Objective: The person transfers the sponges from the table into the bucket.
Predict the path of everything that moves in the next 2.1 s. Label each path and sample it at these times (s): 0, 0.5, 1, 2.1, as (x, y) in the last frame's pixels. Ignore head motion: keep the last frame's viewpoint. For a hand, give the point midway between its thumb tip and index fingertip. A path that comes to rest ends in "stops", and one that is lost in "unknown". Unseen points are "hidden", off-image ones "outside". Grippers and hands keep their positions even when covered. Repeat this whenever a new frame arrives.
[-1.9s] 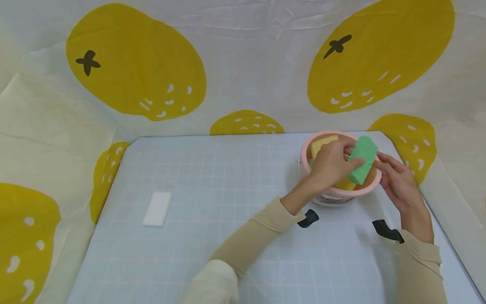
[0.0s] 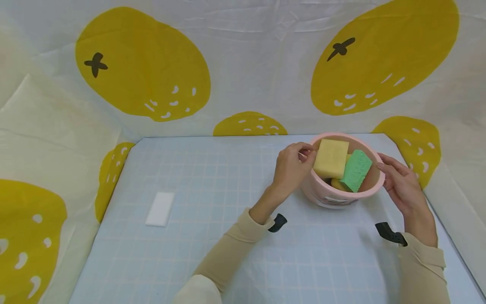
left hand: (315, 152) (290, 154) (261, 160) (211, 173)

